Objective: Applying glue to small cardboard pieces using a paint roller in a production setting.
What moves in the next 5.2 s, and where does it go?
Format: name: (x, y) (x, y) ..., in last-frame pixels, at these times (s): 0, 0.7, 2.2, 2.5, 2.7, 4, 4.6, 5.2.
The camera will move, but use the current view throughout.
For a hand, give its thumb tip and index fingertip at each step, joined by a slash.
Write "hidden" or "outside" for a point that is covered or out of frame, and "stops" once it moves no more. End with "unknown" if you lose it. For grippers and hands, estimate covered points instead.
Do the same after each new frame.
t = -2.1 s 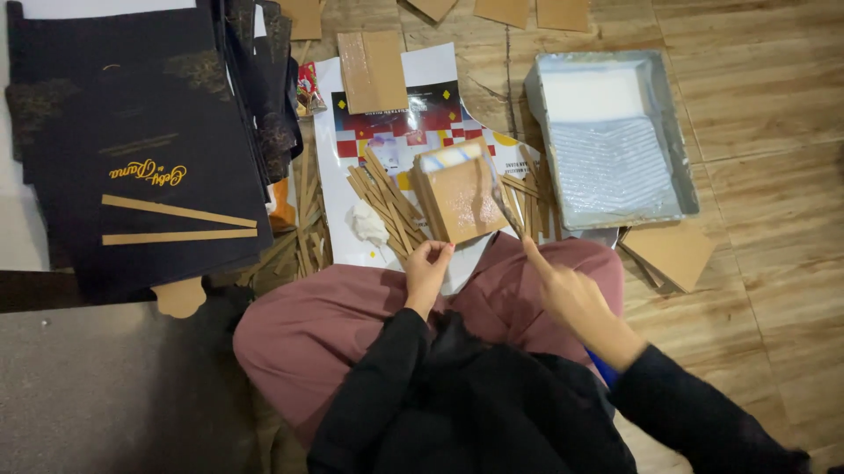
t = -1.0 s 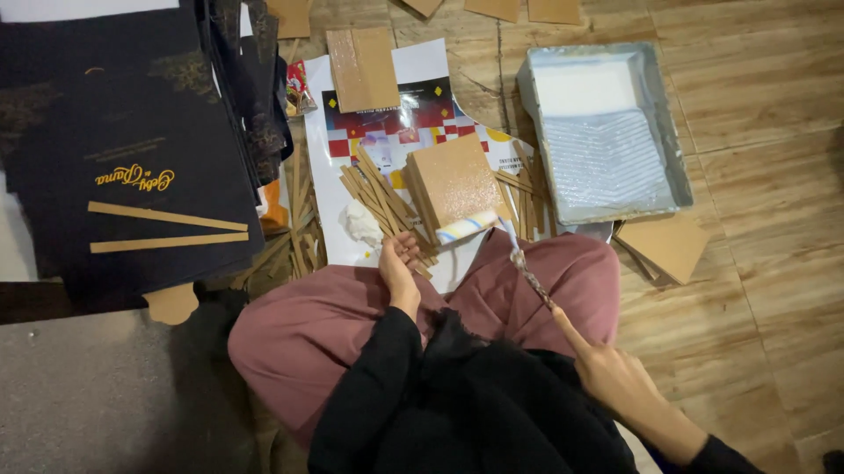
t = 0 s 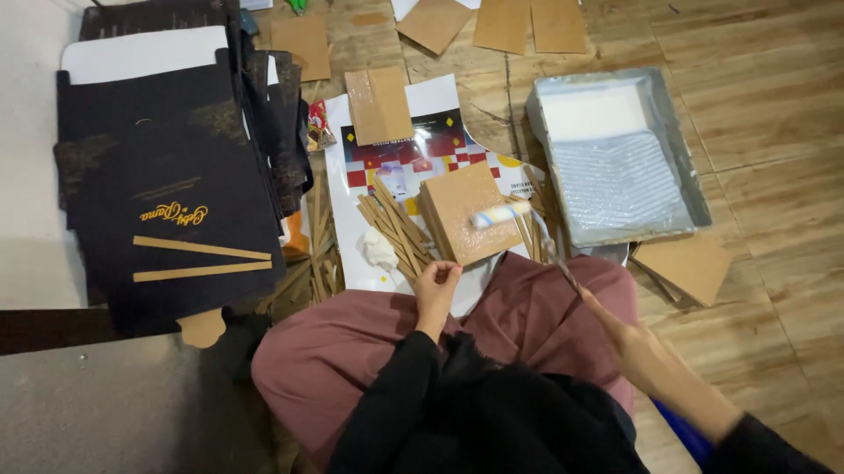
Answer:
paint roller with blue handle: (575, 284) (578, 292) (525, 267) (570, 330) (628, 267) (646, 234) (643, 230) (582, 290)
left hand: (458, 268)/(458, 270) (457, 267)/(457, 271) (398, 268)/(414, 259) (402, 268)/(419, 261) (423, 265)/(429, 260) (458, 282)/(452, 254) (454, 275)/(450, 252) (449, 266)/(452, 272)
right hand: (614, 347)/(584, 290) (617, 345)/(589, 300) (561, 325)/(534, 274) (610, 387)/(587, 341) (654, 319)/(655, 282) (527, 239)/(516, 228) (654, 265)/(652, 244) (623, 345)/(605, 302)

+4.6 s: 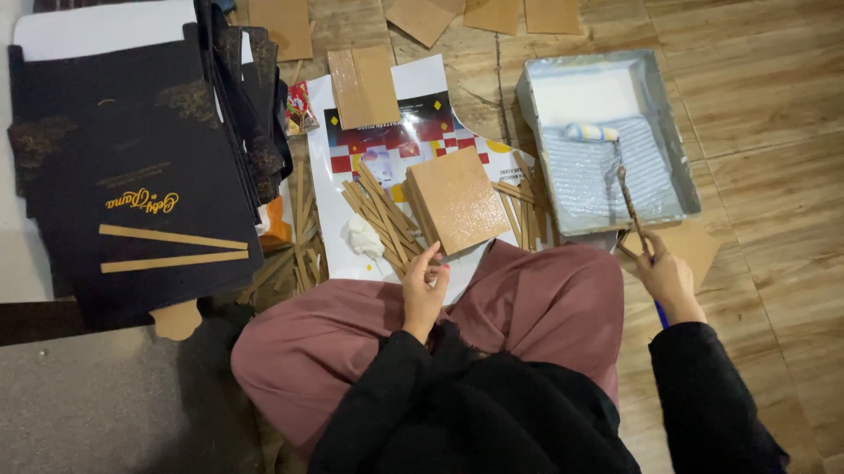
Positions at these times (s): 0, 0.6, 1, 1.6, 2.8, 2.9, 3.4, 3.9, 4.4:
paint roller with blue handle: (634, 221) (572, 283) (585, 333) (537, 260) (511, 258) (504, 245) (509, 258) (516, 271) (576, 311)
left hand: (443, 267)/(438, 244) (437, 258)/(441, 264) (410, 254)/(422, 252) (450, 258)/(447, 259) (452, 260)/(448, 262) (451, 260)/(448, 262) (451, 259)/(448, 262) (413, 255)/(430, 254) (429, 254)/(430, 255)
right hand: (644, 256)/(643, 235) (612, 338)/(594, 295) (643, 401)/(616, 351) (578, 319)/(556, 275) (558, 315)/(530, 271) (553, 301)/(522, 257) (559, 323)/(532, 276) (575, 337)/(539, 287) (626, 382)/(600, 327)

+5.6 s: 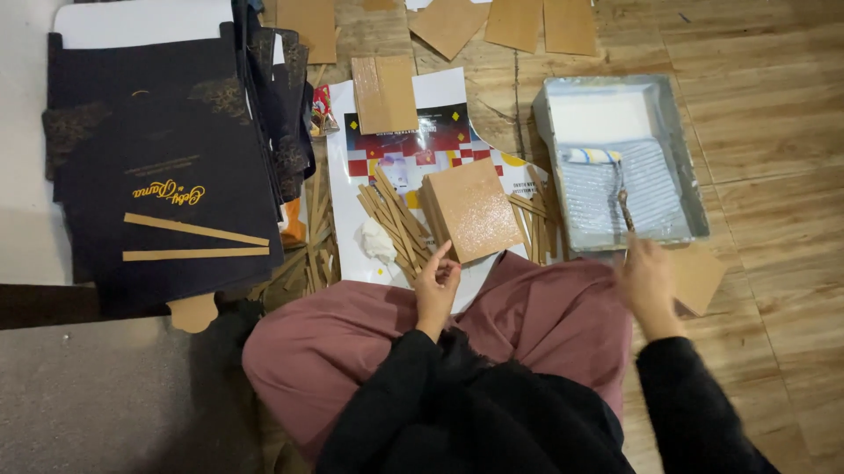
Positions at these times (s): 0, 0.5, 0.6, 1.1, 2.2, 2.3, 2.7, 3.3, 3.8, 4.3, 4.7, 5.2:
paint roller with blue handle: (630, 230) (627, 227) (627, 227) (627, 227) (627, 227) (627, 227) (627, 227) (627, 227) (634, 236) (636, 237) (649, 230) (635, 197)
small brown cardboard piece: (475, 209) (474, 209) (474, 209) (484, 211) (479, 214) (476, 210) outside (373, 17) stops
left hand: (456, 270)/(448, 244) (459, 272)/(453, 245) (461, 273)/(454, 244) (456, 271)/(457, 250) (451, 275)/(448, 252) (444, 273)/(439, 250) (392, 263)/(388, 246) (408, 262)/(406, 248) (428, 277)/(431, 263) (437, 281)/(429, 293) (437, 283)/(438, 283) (438, 278)/(436, 280)
right hand: (617, 258)/(628, 234) (529, 246)/(523, 236) (528, 245)/(524, 236) (545, 242)/(545, 231) (527, 250)/(528, 243) (525, 241)/(526, 233) (455, 55)/(462, 75) (520, 140)/(516, 127) (649, 270)/(680, 252) (640, 268)/(648, 257) (659, 270)/(656, 236) (648, 227)/(641, 205)

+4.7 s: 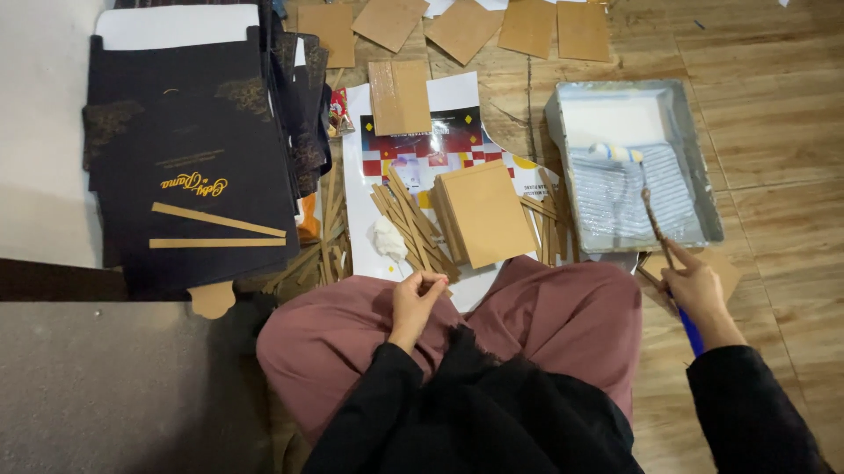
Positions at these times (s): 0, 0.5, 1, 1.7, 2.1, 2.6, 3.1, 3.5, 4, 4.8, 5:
paint roller with blue handle: (658, 234) (648, 200) (636, 204) (680, 279) (589, 296) (539, 246) (566, 309) (540, 269) (560, 313) (584, 295) (563, 247)
left hand: (444, 281)/(445, 281) (445, 276)/(443, 278) (446, 277)/(445, 276) (449, 278)/(450, 281) (482, 279)/(480, 287) (483, 271)/(479, 271) (474, 279)/(472, 271) (437, 272)/(432, 263) (426, 271)/(426, 261) stops
right hand: (668, 274)/(666, 240) (657, 231)/(651, 209) (649, 235)/(641, 217) (718, 323)/(697, 289) (634, 358)/(611, 316) (563, 297)/(545, 258) (602, 376)/(581, 328) (574, 332)/(554, 282) (596, 379)/(577, 327) (621, 353)/(600, 306) (592, 296)/(574, 255)

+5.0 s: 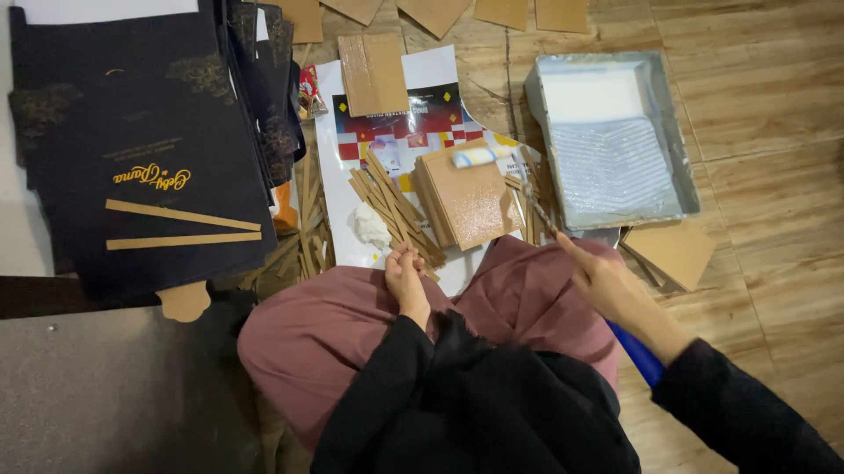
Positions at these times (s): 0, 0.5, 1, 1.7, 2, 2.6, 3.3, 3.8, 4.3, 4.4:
paint roller with blue handle: (550, 225) (564, 253) (592, 318) (537, 209) (546, 263) (572, 317) (593, 195) (640, 212) stops
left hand: (411, 255)/(406, 246) (411, 255)/(406, 247) (413, 254)/(409, 248) (410, 255)/(405, 247) (412, 254)/(407, 245) (409, 253)/(407, 245) (430, 251)/(433, 245) (444, 253)/(450, 253) (453, 252)/(454, 249) (453, 252)/(453, 250)
right hand: (577, 273)/(558, 233) (593, 306)/(576, 271) (640, 378)/(605, 329) (562, 250)/(540, 215) (575, 317)/(555, 275) (625, 382)/(592, 331) (609, 235)/(614, 184) (646, 249)/(648, 240) (534, 222)/(526, 216) (523, 225)/(517, 221)

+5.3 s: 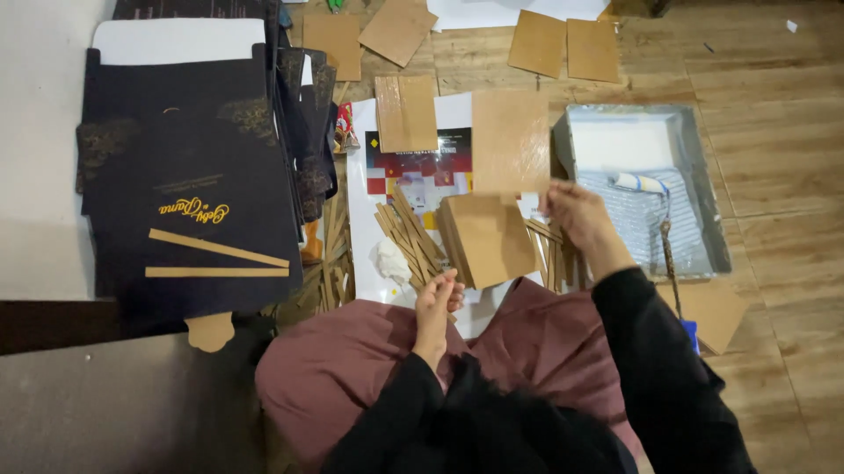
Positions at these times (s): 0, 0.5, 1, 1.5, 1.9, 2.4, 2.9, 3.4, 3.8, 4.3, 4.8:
paint roller with blue handle: (670, 266) (670, 266) (670, 266) (670, 266) (670, 266) (670, 266) (670, 266) (670, 266) (668, 266) (666, 252) (651, 259)
small brown cardboard piece: (510, 142) (496, 117) stops
small bunch of overlapping cardboard pieces: (406, 113) (406, 113) (406, 113) (405, 113) (417, 114) (476, 29) (467, 56) stops
left hand: (451, 283)/(454, 273) (427, 267)/(431, 256) (378, 171)/(372, 164) (377, 138)/(369, 140) (382, 131)/(373, 134) (380, 195)/(378, 181) (365, 217)/(360, 200) (350, 248)/(351, 235) (380, 273)/(376, 275) (388, 273)/(390, 271) (404, 278)/(411, 273)
right hand: (548, 192)/(546, 180) (501, 144)/(497, 135) (439, 146)/(442, 143) (435, 147)/(440, 144) (451, 134)/(454, 131) (510, 60)/(514, 61) (535, 116)/(531, 107) (684, 248)/(670, 240) (670, 311)/(692, 302) (675, 300)/(674, 269) (663, 306)/(665, 274)

